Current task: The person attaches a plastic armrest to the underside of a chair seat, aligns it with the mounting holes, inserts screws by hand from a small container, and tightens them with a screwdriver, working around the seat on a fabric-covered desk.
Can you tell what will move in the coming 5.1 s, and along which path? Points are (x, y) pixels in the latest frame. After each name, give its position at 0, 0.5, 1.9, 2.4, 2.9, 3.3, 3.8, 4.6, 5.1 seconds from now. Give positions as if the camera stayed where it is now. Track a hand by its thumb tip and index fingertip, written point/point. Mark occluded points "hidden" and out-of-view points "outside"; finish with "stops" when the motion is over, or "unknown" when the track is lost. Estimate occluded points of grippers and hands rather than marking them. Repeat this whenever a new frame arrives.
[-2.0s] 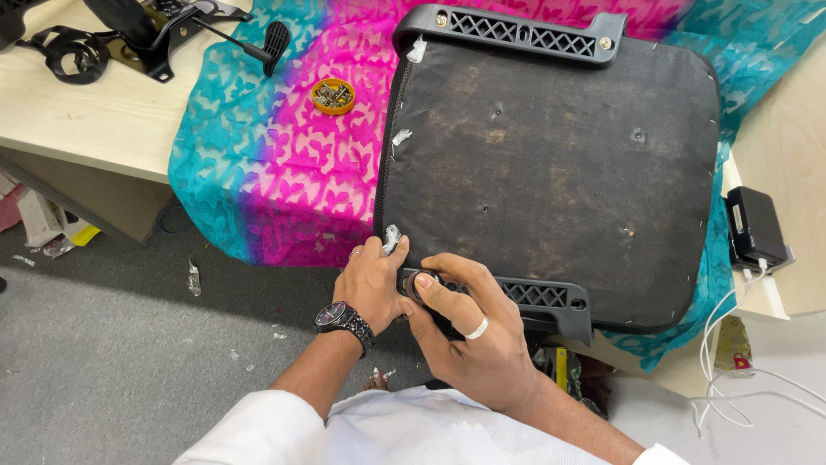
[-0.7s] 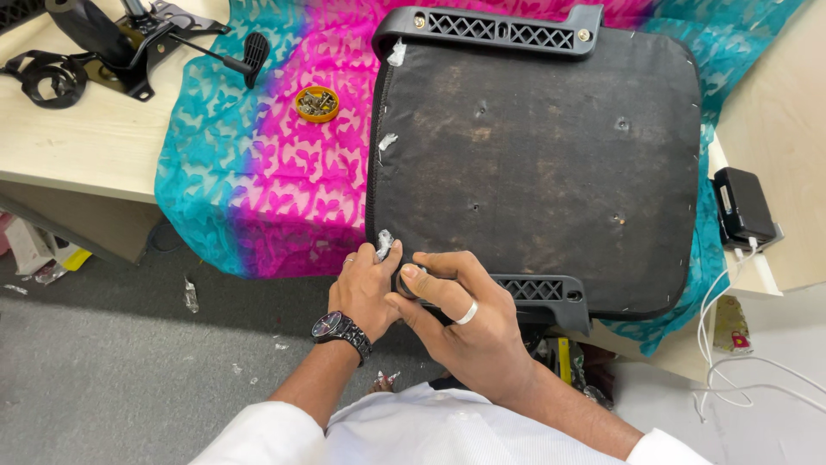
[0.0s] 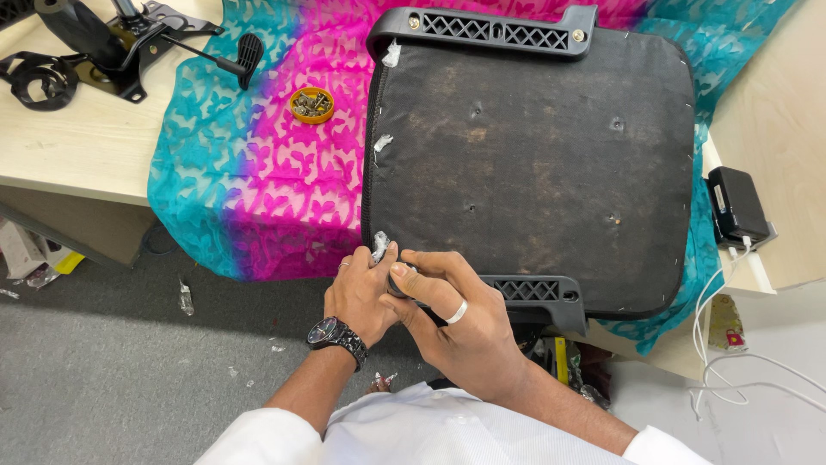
dark-handled screwdriver: (395, 282) (399, 279) (413, 271) (406, 274) (409, 274) (411, 271) (419, 261) (413, 267) (408, 267)
right hand: (389, 303)/(396, 268) (392, 302)/(403, 266) (405, 295)/(420, 262) (399, 293)/(415, 263) (399, 291)/(415, 262) (402, 287)/(417, 259) (407, 275)/(423, 247) (395, 284)/(413, 260) (396, 286)/(405, 258)

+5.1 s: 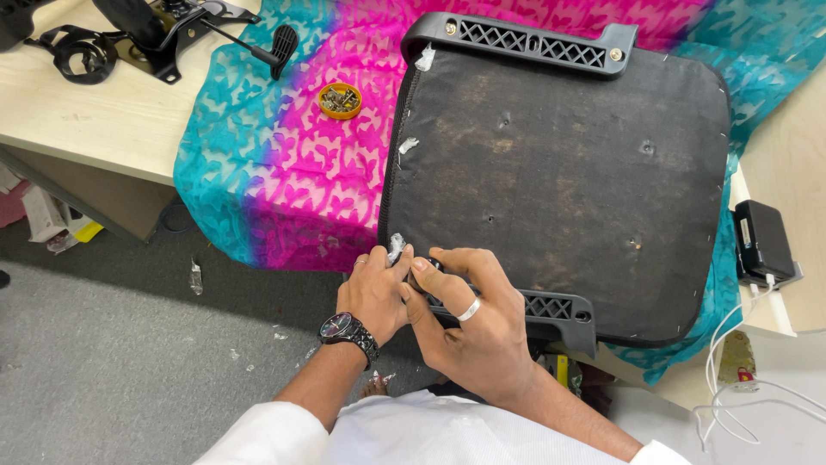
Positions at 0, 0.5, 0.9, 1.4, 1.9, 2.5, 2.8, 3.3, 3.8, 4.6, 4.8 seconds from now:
dark-handled screwdriver: (422, 271) (424, 272) (429, 279) (432, 278) (442, 263) (438, 266) (436, 266) (431, 272) (435, 268) stops
left hand: (416, 298)/(408, 246) (417, 308)/(407, 248) (416, 314)/(405, 248) (417, 318)/(406, 249) stops
right hand: (407, 290)/(420, 262) (410, 292)/(426, 266) (412, 294)/(433, 268) (412, 291)/(435, 266) (428, 278)/(446, 248) (429, 282)/(447, 249) (419, 283)/(444, 251) (414, 287)/(436, 261) (421, 285)/(445, 256) stops

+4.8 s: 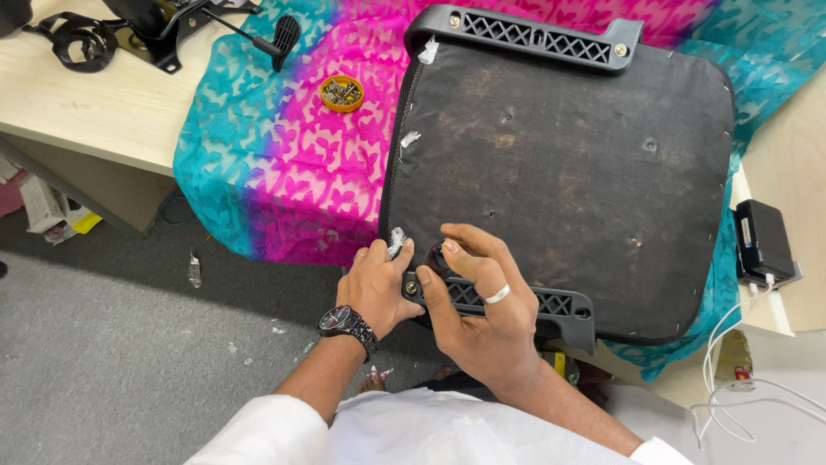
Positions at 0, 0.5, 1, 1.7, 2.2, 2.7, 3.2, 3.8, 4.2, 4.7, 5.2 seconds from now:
dark-handled screwdriver: (439, 258) (441, 257) (450, 254) (436, 290) (430, 285) (434, 285) (434, 282) (437, 282) (430, 281) (439, 280) (444, 276)
right hand: (424, 272)/(449, 252) (425, 272)/(450, 247) (442, 266)/(461, 238) (426, 310)/(448, 281) (417, 303)/(439, 275) (417, 302)/(443, 273) (415, 297)/(442, 267) (419, 296)/(449, 266) (417, 295)/(437, 266) (420, 296)/(444, 264) (424, 291)/(449, 264)

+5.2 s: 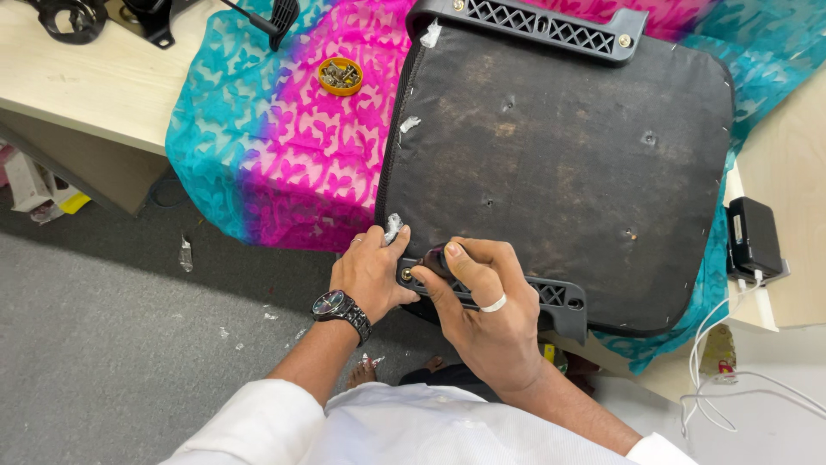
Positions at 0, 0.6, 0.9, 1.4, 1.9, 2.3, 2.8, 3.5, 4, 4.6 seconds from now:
dark-handled screwdriver: (439, 260) (434, 256) (430, 248) (424, 252) (427, 254) (428, 251) (434, 243) (435, 236) (442, 240) (435, 245)
right hand: (419, 274)/(445, 246) (414, 271)/(445, 244) (410, 261)/(436, 235) (407, 265)/(433, 239) (419, 268)/(440, 238) (410, 262)/(438, 238) (418, 254)/(444, 233) (423, 253)/(445, 225) (425, 250)/(453, 228) (425, 261)/(447, 231)

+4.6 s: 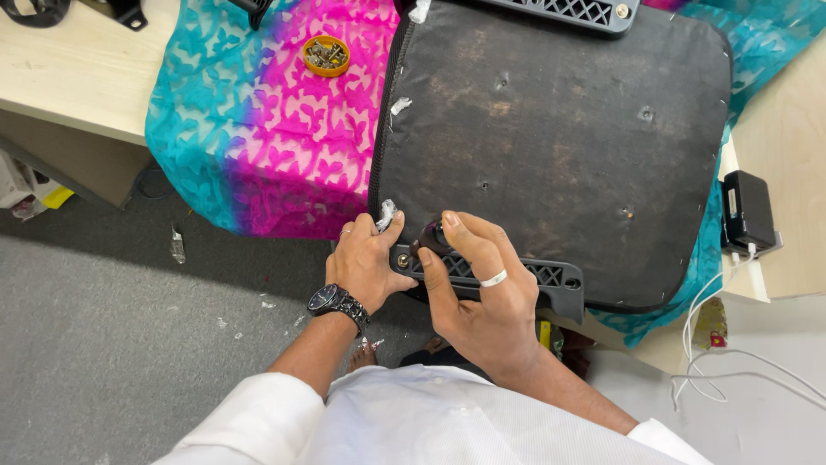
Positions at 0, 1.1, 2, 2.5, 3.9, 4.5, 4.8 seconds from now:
dark-handled screwdriver: (435, 236) (440, 239) (442, 239) (434, 246) (436, 276) (422, 285) (429, 270)
right hand: (425, 253)/(447, 221) (421, 255)/(449, 226) (424, 258)/(449, 226) (421, 266)/(445, 235) (418, 296)/(445, 266) (407, 309)/(427, 284) (416, 293)/(434, 266)

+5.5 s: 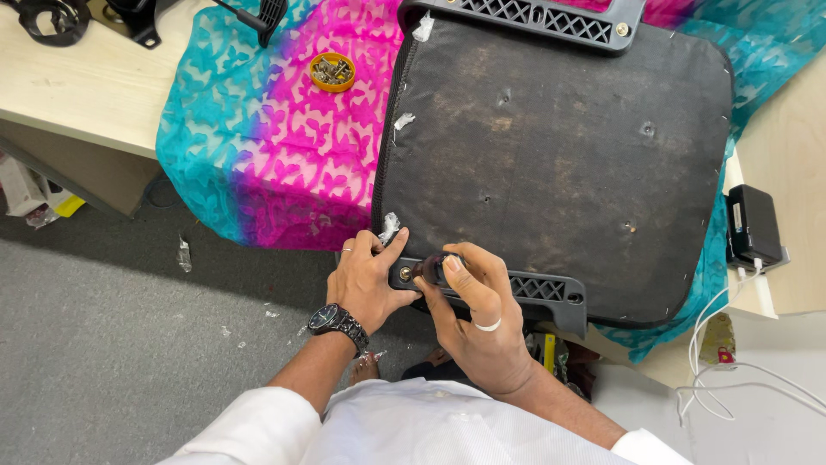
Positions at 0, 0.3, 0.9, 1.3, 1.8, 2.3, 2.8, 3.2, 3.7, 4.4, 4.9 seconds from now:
dark-handled screwdriver: (435, 269) (426, 275) (429, 251) (434, 248) (443, 245) (439, 240) (452, 238) (443, 252) (416, 256) (403, 230) (414, 233)
left hand: (415, 297)/(406, 231) (417, 299)/(405, 233) (411, 304)/(404, 232) (408, 304)/(407, 236) (409, 305)/(405, 237) (409, 306)/(405, 237) (408, 305)/(404, 233) (407, 302)/(392, 243) (406, 302)/(388, 259) stops
right hand: (424, 286)/(448, 261) (418, 297)/(431, 271) (420, 272)/(437, 241) (429, 263)/(444, 236) (440, 257)/(453, 233) (427, 254)/(444, 217) (443, 253)/(459, 214) (433, 267)/(444, 228) (405, 273)/(419, 241) (383, 233)/(406, 211) (397, 238)/(418, 211)

